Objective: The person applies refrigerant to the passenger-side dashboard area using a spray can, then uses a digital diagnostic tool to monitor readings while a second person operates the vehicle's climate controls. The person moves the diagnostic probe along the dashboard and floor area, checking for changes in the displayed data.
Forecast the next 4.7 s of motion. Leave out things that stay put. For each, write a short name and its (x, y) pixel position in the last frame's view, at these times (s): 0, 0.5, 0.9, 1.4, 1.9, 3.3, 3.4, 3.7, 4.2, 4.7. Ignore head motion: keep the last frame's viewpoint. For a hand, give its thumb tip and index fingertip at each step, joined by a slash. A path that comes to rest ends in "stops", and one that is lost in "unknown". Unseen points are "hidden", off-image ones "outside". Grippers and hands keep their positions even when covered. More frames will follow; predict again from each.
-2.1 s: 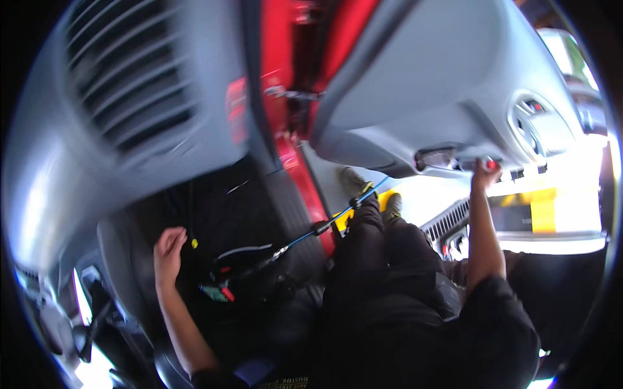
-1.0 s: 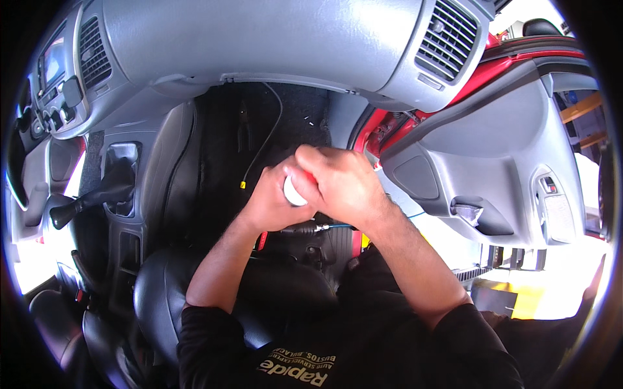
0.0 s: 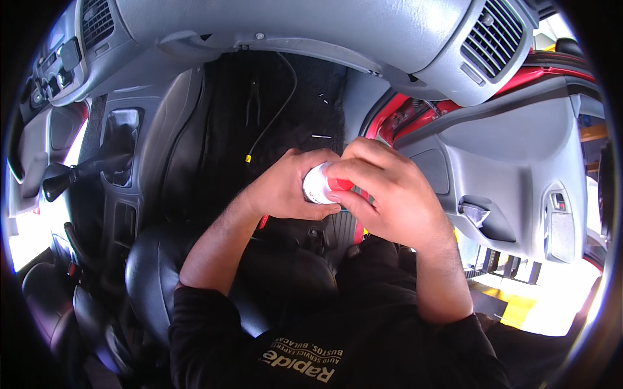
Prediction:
white plastic bottle: (318, 184) (319, 188) (323, 189) (323, 190) (324, 190) (326, 183) (326, 184) (323, 179) (328, 183) (332, 179)
red bottle cap: (340, 182) (302, 184) (291, 184) (314, 185) (402, 162) hidden hidden (362, 166) (357, 164) hidden
small white cap liner disc: hidden hidden hidden hidden hidden (362, 150) (361, 152) (354, 150) (357, 163) (352, 150)
left hand: (337, 215)/(345, 176) (327, 215)/(344, 178) (332, 218)/(351, 179) (330, 222)/(350, 184) (327, 222)/(344, 189) (338, 208)/(352, 169) (337, 209)/(352, 169) (332, 206)/(351, 160) (332, 208)/(350, 169) (333, 197)/(347, 157)
right hand: (342, 194)/(342, 175) (340, 197)/(336, 178) (338, 198)/(341, 178) (337, 200)/(334, 180) (416, 174)/(418, 158) (375, 149)/(367, 147) (373, 151)/(366, 148) (368, 163)/(363, 144) (359, 172)/(360, 150) (356, 160)/(358, 151)

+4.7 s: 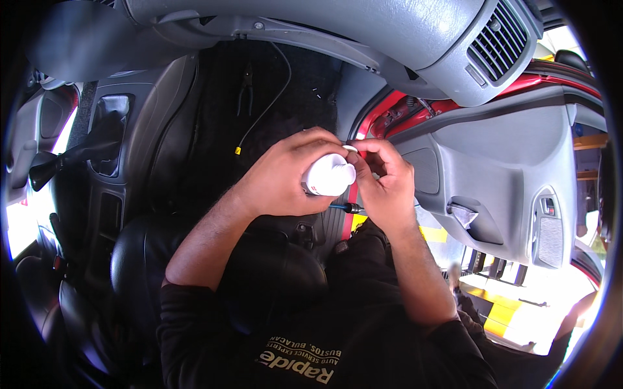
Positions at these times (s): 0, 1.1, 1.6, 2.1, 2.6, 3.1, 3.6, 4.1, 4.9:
white plastic bottle: (328, 176) (285, 121) (257, 107) (259, 106) (250, 102) (276, 114) (307, 144) (307, 147) (310, 157)
red bottle cap: hidden (322, 172) (301, 166) (300, 167) (299, 167) (299, 167) hidden hidden hidden
blue and black screwdriver: (307, 131) (307, 131) (307, 131) (317, 128) (329, 124) (346, 119) (444, 125) (574, 150) (444, 155)
left hand: (329, 194)/(344, 155) (302, 134)/(294, 96) (278, 114)/(263, 87) (274, 114)/(258, 83) (273, 110)/(256, 83) (296, 127)/(286, 97) (322, 164)/(323, 123) (325, 173)/(325, 125) (326, 177)/(326, 130)
right hand: (352, 158)/(355, 149) (324, 176)/(321, 171) (309, 171)/(304, 169) (308, 160)/(306, 157) (309, 149)/(309, 145) (336, 151)/(338, 123) (393, 152)/(418, 105) (420, 117)/(491, 51) (363, 141)/(414, 71)

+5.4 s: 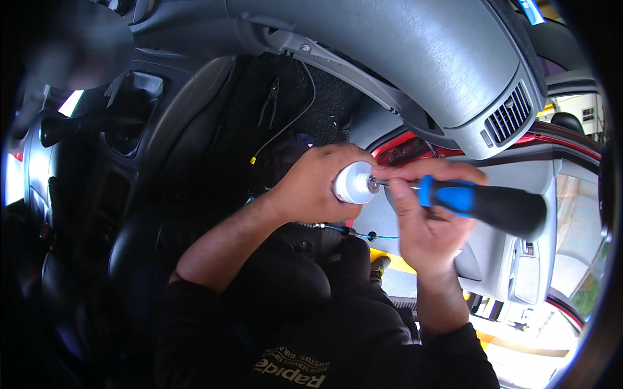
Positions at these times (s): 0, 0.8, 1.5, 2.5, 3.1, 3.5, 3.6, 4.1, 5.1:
white plastic bottle: (355, 184) (330, 153) (336, 168) (358, 214) (350, 201) (344, 209) (347, 211) (338, 203) (336, 161)
blue and black screwdriver: (450, 195) (334, 197) (337, 152) stops
left hand: (362, 203)/(373, 167) (344, 171)/(345, 135) (355, 190)/(356, 152) (366, 228)/(362, 215) (344, 199)/(348, 192) (337, 205)/(337, 199) (341, 204)/(339, 197) (336, 201)/(332, 194) (333, 162)/(327, 156)
right hand: (406, 184)/(450, 170) (327, 208)/(334, 198) (324, 196)/(339, 147) (326, 224)/(342, 204) (328, 212)/(338, 185) (325, 215)/(328, 194) (325, 213)/(327, 190) (316, 213)/(328, 188) (304, 167)/(325, 149)

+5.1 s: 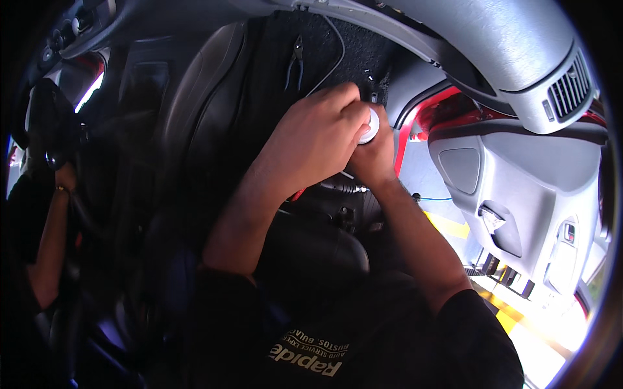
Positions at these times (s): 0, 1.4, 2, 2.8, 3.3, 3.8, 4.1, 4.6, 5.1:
white plastic bottle: (368, 125) (347, 82) (288, 56) (349, 140) (354, 174) (363, 173) stops
black Würth probe spray gun with screen: (307, 191) (307, 191) (300, 184) (456, 145) (476, 123) (475, 122) (483, 120) (473, 115) (470, 113)
left hand: (364, 128)/(356, 122) (359, 110)/(346, 78) (309, 74)/(288, 59) (345, 163)/(355, 134) (341, 183)/(357, 168) (347, 182)/(365, 167) (347, 181)/(361, 170) (345, 181)/(364, 170) (351, 181)/(367, 170)
right hand: (332, 132)/(356, 110) (329, 112)/(354, 65) (314, 195)/(309, 168) (452, 191)/(450, 163) (464, 195)/(463, 155) (458, 192)/(460, 147) (464, 193)/(464, 145) (460, 189)/(462, 141) (454, 186)/(454, 139)

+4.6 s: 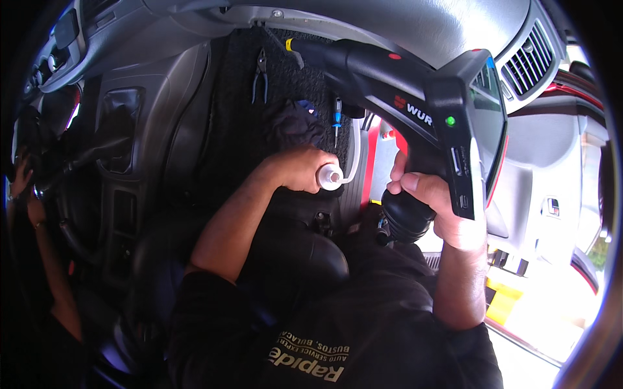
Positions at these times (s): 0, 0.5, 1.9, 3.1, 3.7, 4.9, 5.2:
white plastic bottle: (329, 177) (331, 178) (330, 150) (331, 141) (327, 145) (333, 151) (325, 148)
black Würth probe spray gun with screen: (421, 109) (416, 108) (383, 122) (381, 113) (381, 111) (380, 120) (367, 117)
left hand: (314, 186)/(332, 173) (319, 186)/(334, 174) (353, 158)/(352, 124) (348, 143)/(339, 117) (345, 139)/(340, 115) (352, 144)/(339, 111) (361, 141)/(337, 104)
right hand: (417, 182)/(416, 135) (410, 180)/(406, 135) (382, 175)/(372, 143) (373, 160)/(368, 141) (373, 159)/(366, 141) (377, 155)/(376, 143) (375, 154)/(374, 140)

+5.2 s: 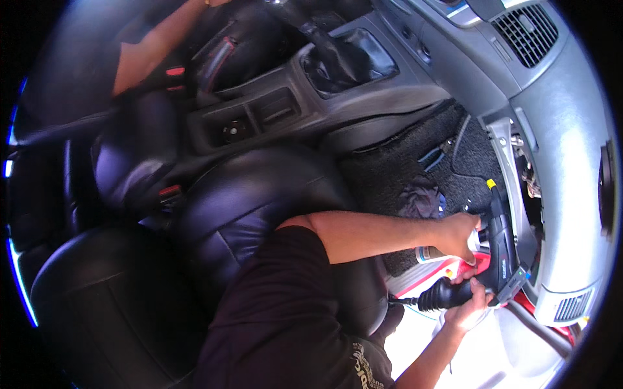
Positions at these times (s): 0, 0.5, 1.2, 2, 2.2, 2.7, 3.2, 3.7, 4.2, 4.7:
white plastic bottle: (446, 247) (447, 247) (446, 243) (446, 244) (447, 250) (461, 244) (460, 230) (461, 238) hidden hidden
black Würth probe spray gun with screen: (499, 263) (496, 267) (486, 266) (484, 262) (484, 269) (486, 269) (470, 262) (467, 270) (475, 334) (453, 343)
left hand: (469, 265)/(476, 231) (463, 261)/(471, 234) (458, 250)/(468, 222) (452, 247)/(461, 232) (454, 252)/(463, 231) (468, 261)/(468, 235) (457, 246)/(463, 235) (460, 255)/(473, 246) (465, 240)/(474, 231) (435, 212)/(432, 194)
right hand: (474, 281)/(477, 272) (469, 283)/(476, 268) (458, 272)/(462, 267) (452, 267)/(465, 260) (453, 268)/(469, 262) (457, 275)/(465, 270) (441, 272)/(455, 259) (438, 283)/(444, 272) (455, 343)/(474, 322) (464, 339)/(456, 324)

